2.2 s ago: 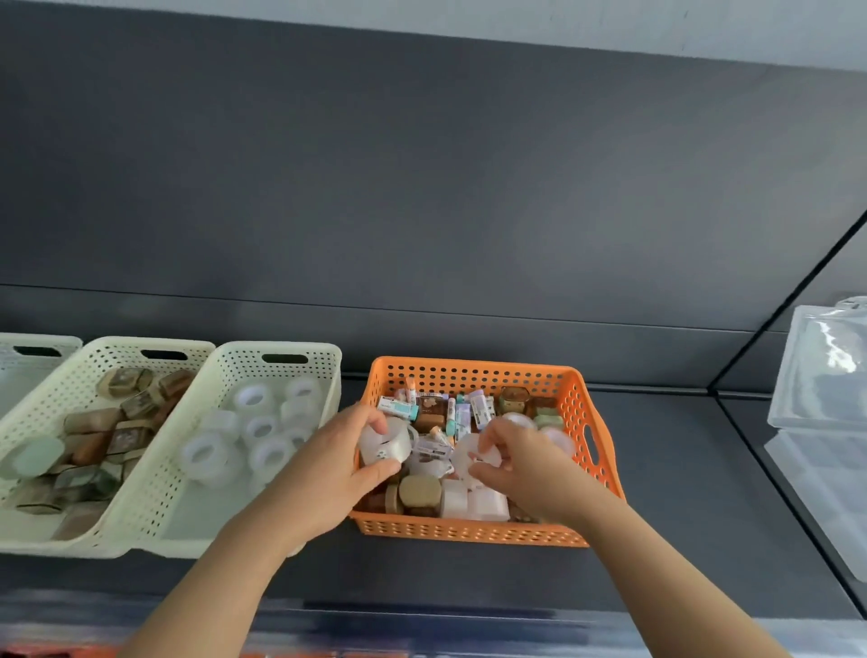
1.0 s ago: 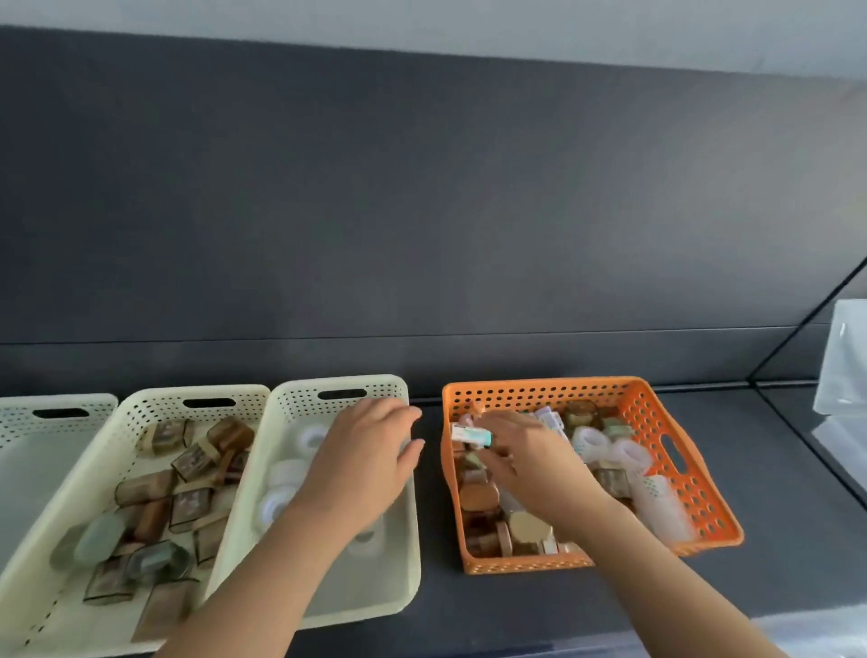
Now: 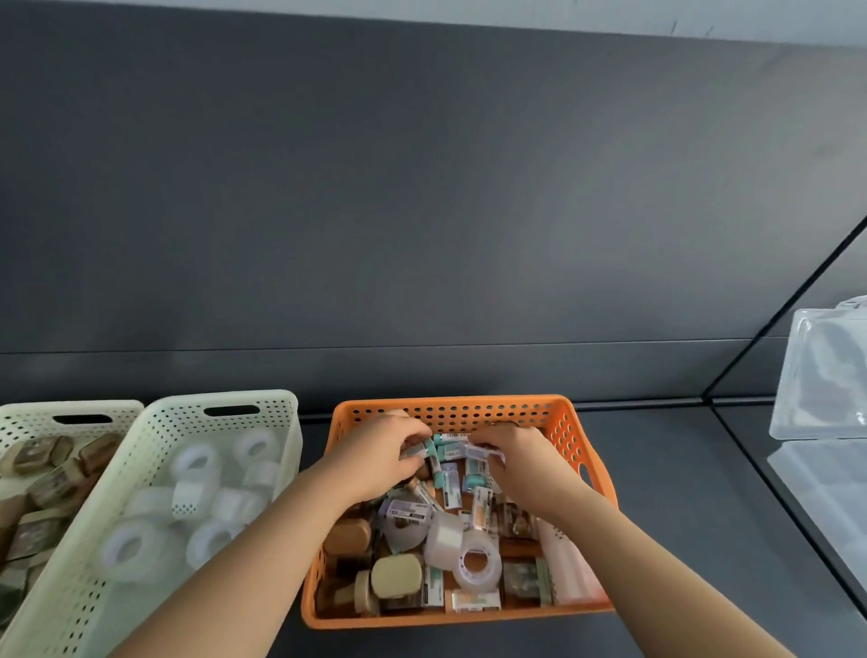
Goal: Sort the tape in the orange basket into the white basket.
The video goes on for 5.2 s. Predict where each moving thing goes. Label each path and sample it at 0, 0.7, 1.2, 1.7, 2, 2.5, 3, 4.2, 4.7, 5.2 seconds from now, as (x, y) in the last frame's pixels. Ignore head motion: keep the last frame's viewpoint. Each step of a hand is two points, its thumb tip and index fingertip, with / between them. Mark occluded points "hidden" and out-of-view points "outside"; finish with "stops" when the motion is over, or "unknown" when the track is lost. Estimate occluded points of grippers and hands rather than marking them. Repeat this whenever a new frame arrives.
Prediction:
bunch of teal erasers: (421, 449) (425, 465) (391, 438) (318, 450) (79, 477) outside outside hidden hidden hidden
bunch of teal and purple erasers: (477, 450) (478, 448) (453, 450) (412, 431) (206, 433) outside outside hidden hidden hidden
left hand: (426, 451)/(436, 424) (440, 479)/(446, 454) (387, 438)/(383, 434) (320, 449)/(322, 439) (104, 474)/(101, 467) outside outside (354, 475)/(367, 456) (424, 495)/(434, 472) (437, 490)/(447, 469)
right hand: (497, 450)/(467, 437) (489, 448)/(466, 432) (467, 447)/(456, 435) (416, 429)/(409, 416) (204, 434)/(194, 422) outside outside (445, 493)/(443, 474) (457, 487)/(455, 463) (483, 522)/(474, 489)

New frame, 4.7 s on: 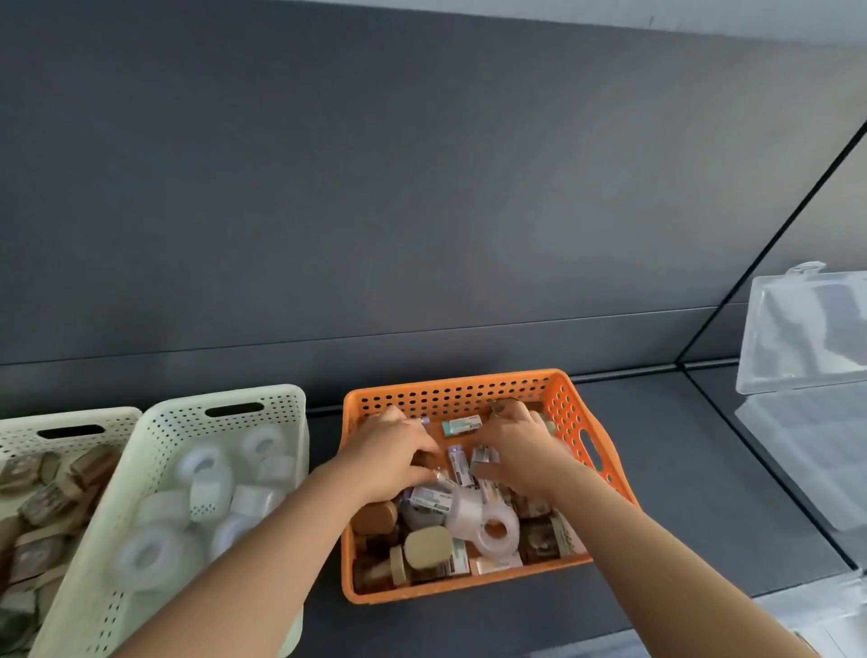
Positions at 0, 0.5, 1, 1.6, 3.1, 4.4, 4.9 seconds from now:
bunch of purple and orange erasers: (459, 465) (460, 466) (447, 478) (435, 463) (350, 450) (54, 448) outside
orange and white eraser: hidden hidden hidden (494, 456) (421, 442) (149, 438) outside
left hand: (441, 473)/(446, 451) (451, 467)/(457, 448) (447, 482)/(445, 461) (434, 461)/(436, 451) (343, 458)/(351, 441) (12, 463)/(27, 454) outside
right hand: (471, 463)/(465, 441) (500, 491)/(487, 463) (501, 489)/(472, 467) (495, 489)/(464, 477) (453, 439)/(448, 432) (145, 408)/(147, 405) outside

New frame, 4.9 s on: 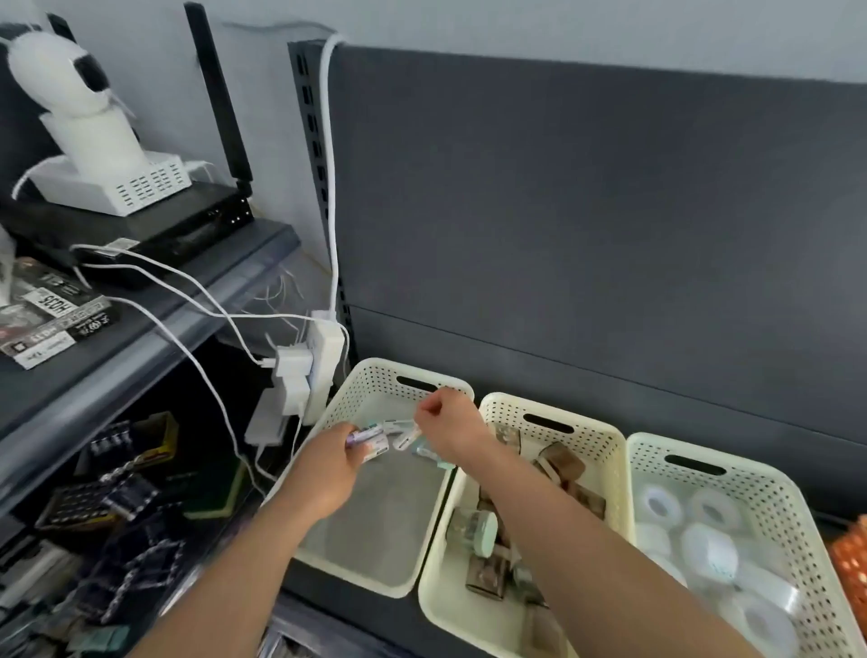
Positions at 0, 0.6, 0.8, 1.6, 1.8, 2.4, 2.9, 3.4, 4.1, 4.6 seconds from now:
bunch of purple and orange erasers: (368, 440) (406, 430) (372, 456) stops
clear tape roll: hidden hidden outside outside outside outside (736, 608) outside outside outside
clear tape roll: hidden hidden outside outside outside outside (838, 642) outside outside outside
left hand: (361, 436)/(362, 440) (400, 411)/(399, 391) (540, 420)/(537, 402) outside outside outside (765, 646)/(772, 599) outside outside outside
right hand: (427, 415)/(419, 426) (466, 408)/(458, 388) (588, 438)/(586, 408) outside outside outside outside/(823, 633) outside outside outside

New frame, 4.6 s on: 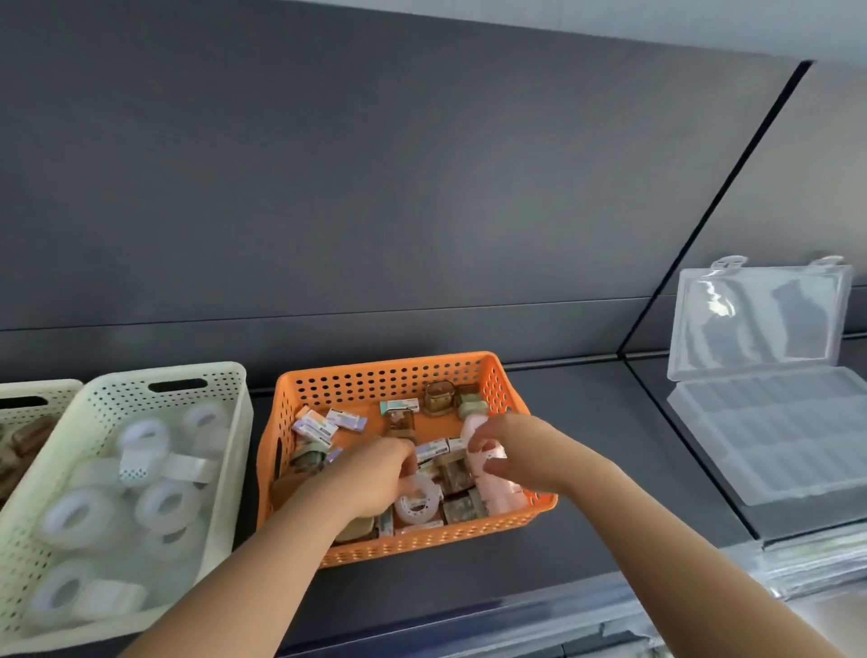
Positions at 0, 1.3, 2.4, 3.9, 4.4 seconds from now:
clear tape roll: (416, 499) (101, 490) stops
clear tape roll: (485, 448) (182, 446) (203, 453) stops
brown pencil sharpener: (400, 425) (400, 425) (402, 424) outside outside
brown pencil sharpener: (438, 397) (438, 397) (438, 398) outside (4, 475)
left hand: (422, 481)/(417, 474) (107, 504)/(113, 463) (409, 435)/(402, 407) outside outside
right hand: (484, 460)/(467, 447) (185, 470)/(174, 465) (446, 395)/(436, 381) outside outside

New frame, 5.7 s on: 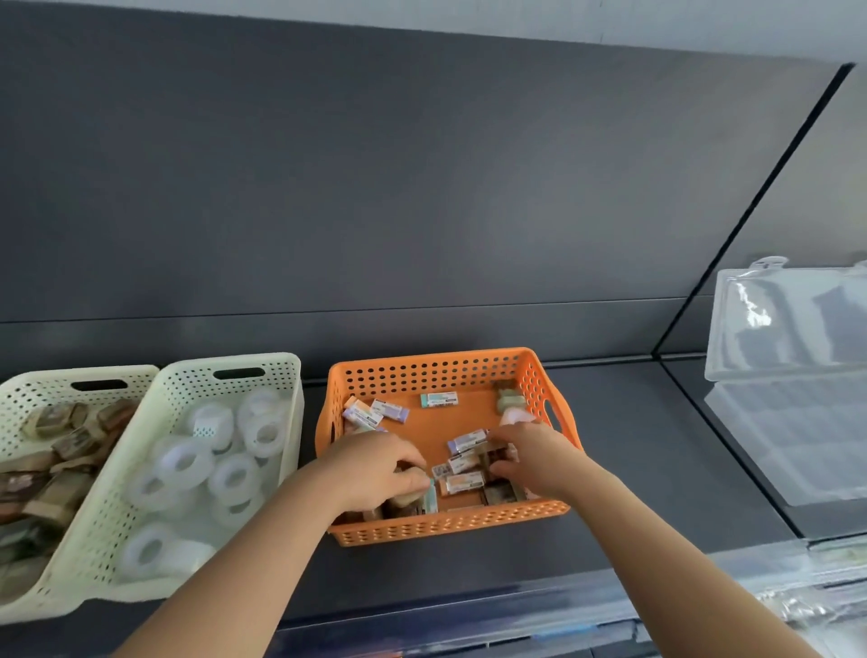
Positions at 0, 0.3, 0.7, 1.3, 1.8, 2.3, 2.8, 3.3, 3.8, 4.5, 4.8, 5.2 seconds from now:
beige-capped pencil sharpener: (406, 494) (417, 485) (394, 438) outside outside hidden hidden hidden hidden hidden hidden hidden
brown pencil sharpener: (494, 461) (492, 458) (461, 438) (106, 441) (66, 441) (96, 465) (96, 465) (96, 465) (96, 465) hidden hidden hidden
brown-capped pencil sharpener: (353, 470) (353, 470) (353, 470) (353, 470) (353, 470) (353, 470) (353, 470) (357, 464) (328, 430) (64, 460) outside outside
tan-capped pencil sharpener: hidden hidden hidden hidden hidden hidden hidden (364, 507) (358, 508) (166, 428) (60, 460) (82, 451)
left hand: (432, 475)/(425, 483) (435, 463)/(442, 465) (412, 449)/(418, 424) outside (5, 457)/outside (15, 422)/(32, 393) (299, 435)/(319, 405) (368, 467)/(377, 425) (344, 438)/(351, 394) (90, 464)/(83, 408) outside outside
right hand: (492, 461)/(485, 434) (486, 465)/(485, 437) (456, 444)/(455, 409) (106, 447)/(98, 415) (61, 439)/(72, 422) (80, 426)/(93, 406) (341, 447)/(356, 418) (390, 483)/(395, 454) (360, 508)/(361, 483) (174, 440)/(174, 421) (60, 465)/(63, 438) (66, 460)/(60, 440)

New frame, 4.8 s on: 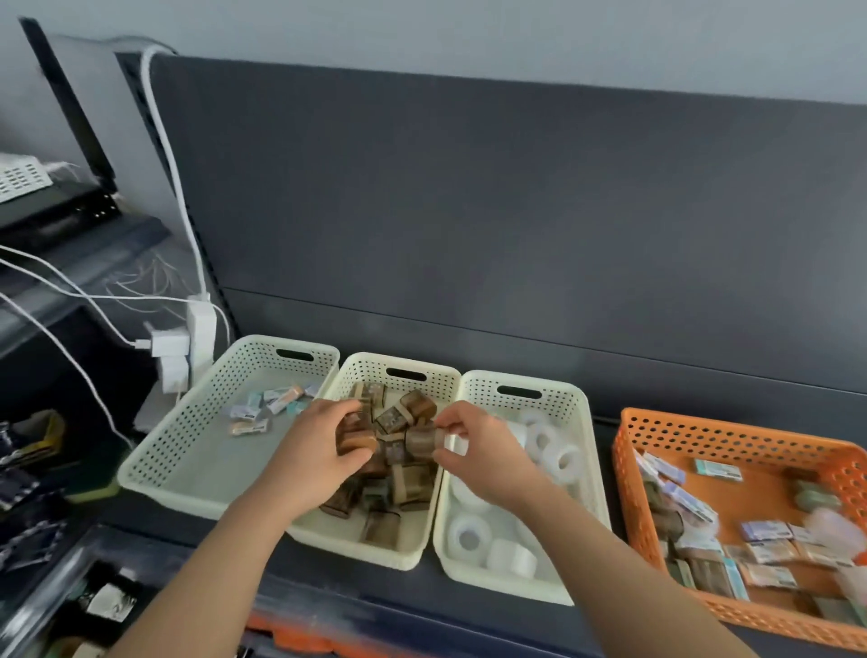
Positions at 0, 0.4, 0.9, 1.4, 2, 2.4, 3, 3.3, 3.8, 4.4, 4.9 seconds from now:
brown-capped pencil sharpener: (358, 444) (359, 425) hidden hidden hidden hidden hidden hidden hidden hidden hidden
tan-capped pencil sharpener: (425, 441) (417, 433) (413, 429) (409, 426) (409, 426) (409, 426) (409, 426) (409, 426) (409, 426) (409, 426) hidden
purple and white eraser: (688, 502) (688, 502) (688, 502) (687, 499) (685, 495) (699, 495) (661, 459) (526, 441) (242, 426) (237, 435) hidden
bunch of purple and white erasers: (765, 530) (765, 530) (765, 530) (765, 530) (770, 534) (769, 544) (745, 483) (627, 445) (334, 414) (270, 428) hidden
left hand: (373, 445)/(363, 393) (367, 426)/(363, 385) (457, 408)/(458, 392) (749, 500)/(749, 467) (701, 502)/(701, 491) (717, 506)/(718, 493) (685, 465)/(681, 442) (548, 445)/(544, 425) (244, 431)/(258, 412) (238, 435)/(247, 420) (320, 385)/(330, 377)
right hand: (438, 448)/(436, 424) (418, 439)/(411, 421) (535, 446)/(534, 417) (830, 542)/(810, 501) (772, 550)/(748, 513) (768, 546)/(757, 529) (740, 489)/(731, 489) (620, 448)/(625, 464) (339, 412)/(347, 427) (275, 413)/(267, 412) (369, 406)/(367, 397)

